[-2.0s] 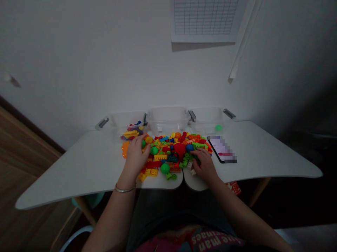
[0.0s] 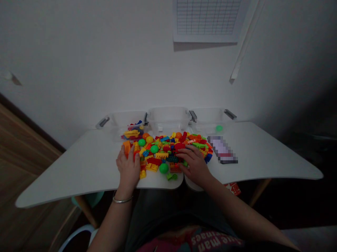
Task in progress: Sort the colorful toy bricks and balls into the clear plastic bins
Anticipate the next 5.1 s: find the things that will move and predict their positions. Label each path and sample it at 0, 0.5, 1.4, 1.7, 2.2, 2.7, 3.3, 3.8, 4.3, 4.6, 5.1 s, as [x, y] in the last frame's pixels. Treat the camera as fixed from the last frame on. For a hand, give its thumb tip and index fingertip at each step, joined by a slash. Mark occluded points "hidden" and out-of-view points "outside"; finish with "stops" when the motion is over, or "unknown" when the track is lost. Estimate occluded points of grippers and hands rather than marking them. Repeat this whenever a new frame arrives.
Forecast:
green ball: [164, 168] [162, 167] [213, 115] [211, 118] [202, 129] stops
round red toy: [180, 147] [180, 147] [180, 147] [180, 147] [180, 147] [179, 149] [181, 146] [185, 145] [180, 146] [175, 141] [139, 121]
left hand: [137, 154]/[134, 147] [137, 155]/[136, 150] [138, 155]/[135, 149] [138, 155]/[134, 150] [138, 156]/[134, 150] [137, 156]/[134, 150] [137, 156]/[135, 150] [137, 156]/[137, 148] [173, 150]/[174, 137] [172, 147]/[171, 132] [142, 126]/[136, 115]
right hand: [179, 163]/[176, 157] [160, 174]/[162, 164] [212, 119]/[212, 111] [211, 120]/[210, 114] [208, 121]/[208, 116] [180, 155]/[178, 142] [179, 154]/[178, 138] [190, 137]/[182, 139] [184, 140]/[174, 143] [184, 140]/[175, 143] [182, 147]/[176, 149]

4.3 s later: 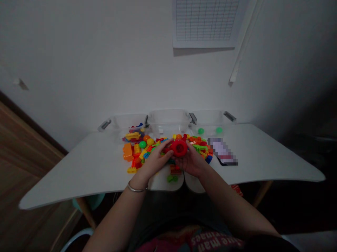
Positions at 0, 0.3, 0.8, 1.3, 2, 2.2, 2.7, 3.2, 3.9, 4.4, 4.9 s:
round red toy: [180, 148] [175, 143] [140, 123] [161, 120] [206, 113] [208, 116] [202, 127] [205, 131] stops
green ball: [155, 151] [155, 151] [155, 151] [155, 151] [155, 151] [155, 151] [155, 151] [155, 151] [156, 147] [171, 148] [204, 120]
left hand: [174, 151]/[174, 139] [172, 148]/[171, 134] [143, 128]/[137, 117] unknown
right hand: [184, 141]/[174, 145] [184, 142]/[176, 145] [182, 149]/[176, 150] [181, 153]/[178, 153] [203, 115]/[209, 108] [207, 116]/[210, 111] [208, 121]/[208, 123] [209, 119]/[209, 120] [185, 141]/[182, 135] [168, 148]/[170, 142] [200, 119]/[201, 116]

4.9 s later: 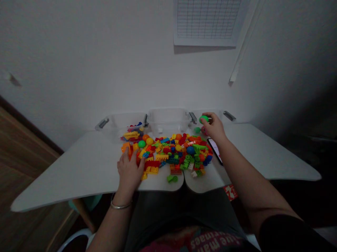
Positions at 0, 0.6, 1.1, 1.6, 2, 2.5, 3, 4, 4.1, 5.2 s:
green ball: [204, 120] [205, 121] [199, 130] stops
blue ball: [191, 150] [191, 150] [191, 150] [190, 149] [191, 150] [194, 145] [209, 118] hidden hidden [199, 133]
right hand: [200, 118]/[201, 115] [204, 119]/[203, 119] [205, 117]/[202, 117] [189, 152]/[188, 145] [190, 152]/[190, 145] [193, 147]/[195, 141] [207, 120]/[208, 113] [189, 131]/[187, 127] [182, 136]/[180, 131] [178, 137]/[180, 133]

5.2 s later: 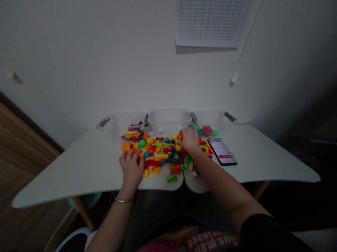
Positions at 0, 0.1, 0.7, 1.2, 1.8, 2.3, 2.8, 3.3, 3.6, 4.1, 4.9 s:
orange ball: [180, 137] [181, 136] [208, 116] [199, 130] stops
yellow ball: [150, 141] [150, 141] [150, 141] [150, 141] [150, 141] [150, 141] [150, 141] [152, 139] [163, 137] [189, 150] [207, 119]
left hand: [142, 157]/[141, 152] [142, 157]/[141, 152] [142, 156]/[141, 152] [142, 157]/[142, 153] [142, 157]/[141, 150] [146, 148]/[146, 141] [149, 142]/[151, 136] [151, 142]/[150, 136] [164, 141]/[160, 135] [192, 153]/[191, 152] [166, 154]/[164, 148]
right hand: [179, 137]/[181, 133] [179, 137]/[181, 132] [208, 119]/[208, 109] [205, 126]/[203, 120] [202, 141]/[201, 131] [201, 153]/[199, 144] [202, 152]/[200, 145] [202, 152]/[201, 144] [203, 152]/[201, 144] [191, 158]/[188, 148] [207, 122]/[205, 116]

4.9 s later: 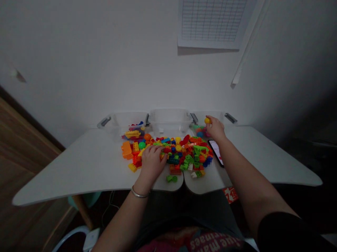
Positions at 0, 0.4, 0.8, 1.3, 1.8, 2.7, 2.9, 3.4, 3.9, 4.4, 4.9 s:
yellow ball: [207, 120] [199, 129] stops
green ball: [142, 146] [142, 146] [143, 144] hidden hidden [176, 147] [179, 148] [209, 120] [204, 130] stops
left hand: [166, 154]/[164, 148] [159, 152]/[157, 146] [142, 147]/[142, 141] [143, 145]/[144, 142] [143, 144]/[143, 142] [176, 151]/[173, 143] [179, 152]/[179, 145] [154, 149]/[153, 143] [151, 143]/[148, 137] [147, 138]/[151, 133] [151, 138]/[151, 134]
right hand: [208, 123]/[205, 117] [203, 126]/[202, 124] [202, 143]/[202, 135] [205, 150]/[203, 145] [202, 152]/[201, 146] [190, 148]/[189, 141] [180, 151]/[180, 146] [208, 123]/[209, 116] [207, 124]/[204, 124] [205, 126]/[204, 123] [203, 130]/[200, 126]

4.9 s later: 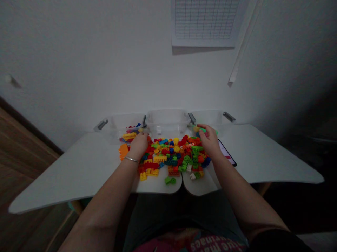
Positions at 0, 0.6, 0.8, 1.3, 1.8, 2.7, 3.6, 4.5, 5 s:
orange ball: hidden [171, 147] [173, 148] [206, 121] [208, 121] [207, 129] stops
red toy brick: [184, 139] [184, 139] [184, 139] [184, 139] [184, 139] [184, 139] [182, 140] [176, 151] [150, 137]
left hand: [148, 140]/[148, 136] [171, 151]/[172, 144] [170, 154]/[171, 145] [149, 161]/[145, 151] [150, 158]/[146, 148] [148, 160]/[147, 151] [147, 161]/[147, 155] [170, 159]/[170, 147] [150, 144]/[146, 138]
right hand: [200, 130]/[197, 126] [171, 148]/[170, 142] [170, 150]/[170, 145] [204, 123]/[207, 116] [207, 123]/[206, 118] [188, 135]/[184, 134] [185, 141]/[183, 140] [182, 154]/[185, 152] [187, 167]/[183, 162]

